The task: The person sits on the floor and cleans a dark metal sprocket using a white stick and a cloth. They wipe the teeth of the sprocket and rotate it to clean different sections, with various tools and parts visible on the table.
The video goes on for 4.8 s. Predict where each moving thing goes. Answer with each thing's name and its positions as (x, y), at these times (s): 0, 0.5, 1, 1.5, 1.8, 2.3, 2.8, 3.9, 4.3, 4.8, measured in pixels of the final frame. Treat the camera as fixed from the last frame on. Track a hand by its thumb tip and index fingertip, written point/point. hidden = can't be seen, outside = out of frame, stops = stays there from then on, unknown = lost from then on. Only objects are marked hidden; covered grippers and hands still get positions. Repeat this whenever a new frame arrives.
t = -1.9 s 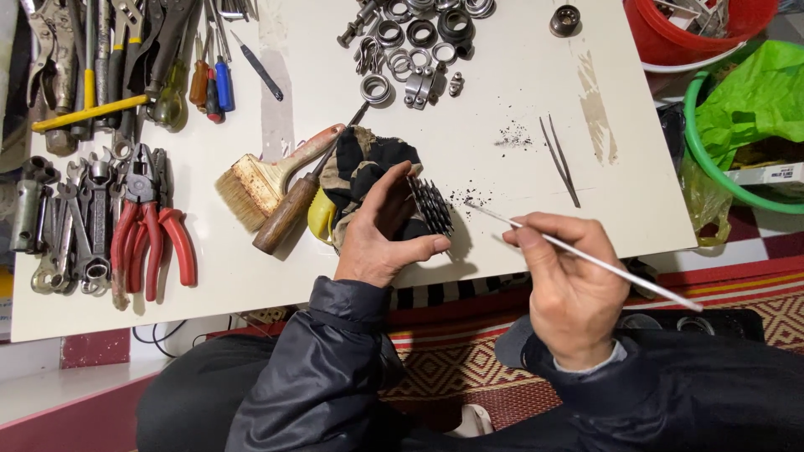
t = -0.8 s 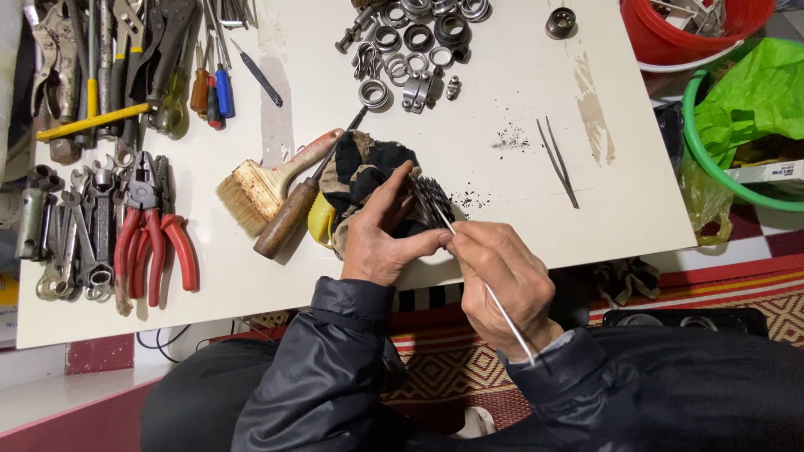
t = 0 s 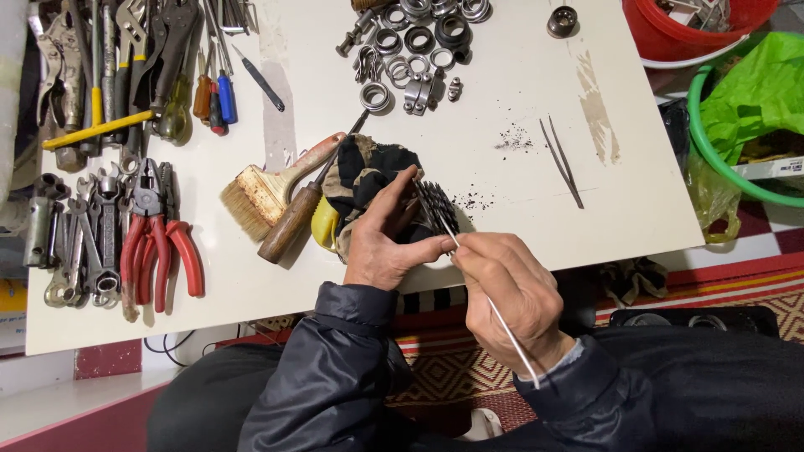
dark metal sprocket: (433, 210) (436, 215) (434, 226) (439, 227) (437, 224) (433, 225) (434, 225) (435, 228) stops
thin white stick: (487, 299) (492, 287) (492, 303) (501, 305) (519, 304) (506, 307) (486, 301) (497, 304) (490, 300) (489, 311)
left hand: (452, 248)/(408, 170) (459, 255)/(414, 172) (463, 276)/(420, 179) (459, 259)/(419, 183) (454, 256)/(419, 182) (458, 265)/(412, 183) (456, 268)/(416, 186) (449, 259)/(417, 191) (449, 265)/(420, 193) (439, 248)/(410, 194)
right hand: (459, 251)/(452, 259) (455, 244)/(459, 250) (456, 260)/(459, 266) (463, 258)/(470, 262) (473, 259)/(479, 258) (460, 260)/(461, 266) (455, 252)/(455, 262) (463, 260)/(467, 264) (462, 258)/(461, 262) (463, 264)/(459, 270)

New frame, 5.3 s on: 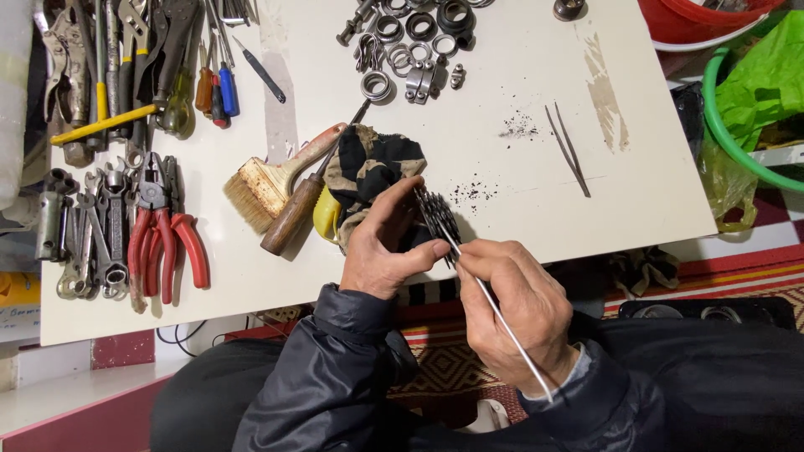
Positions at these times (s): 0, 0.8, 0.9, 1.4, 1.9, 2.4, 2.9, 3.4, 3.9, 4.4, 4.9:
thin white stick: (494, 309) (510, 309) (499, 309) (483, 301) (494, 296) (478, 297) (494, 297) (479, 293) (482, 292) (522, 289) (520, 290)
left hand: (445, 243)/(420, 181) (455, 248)/(420, 183) (458, 247)/(420, 184) (451, 245)/(413, 180) (452, 250)/(413, 180) (451, 247)/(413, 180) (456, 254)/(417, 182) (457, 253)/(421, 183) (456, 256)/(415, 182) (457, 248)/(414, 175) (458, 241)/(423, 187)
right hand: (464, 261)/(465, 266) (470, 259)/(472, 262) (464, 260)/(468, 266) (453, 249)/(447, 260) (452, 249)/(454, 258) (448, 250)/(443, 260) (451, 248)/(458, 259) (451, 241)/(446, 257) (450, 247)/(445, 261) (471, 249)/(477, 248) (472, 247)/(475, 248)

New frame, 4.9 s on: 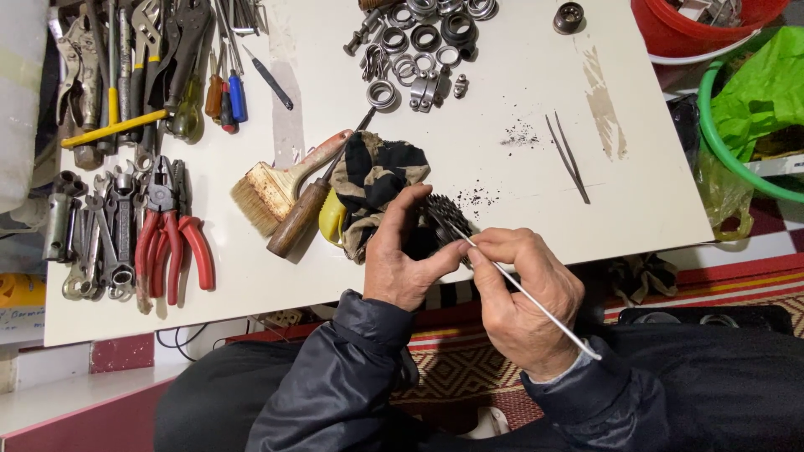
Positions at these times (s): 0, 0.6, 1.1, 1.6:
thin white stick: (523, 290) (503, 300) (521, 296) (525, 305)
left hand: (461, 244)/(427, 191) (470, 260)/(426, 187) (466, 257)/(426, 187) (460, 255)/(417, 182)
right hand: (476, 248)/(479, 248) (466, 249)/(465, 261) (480, 251)/(485, 255) (479, 258)/(483, 262)

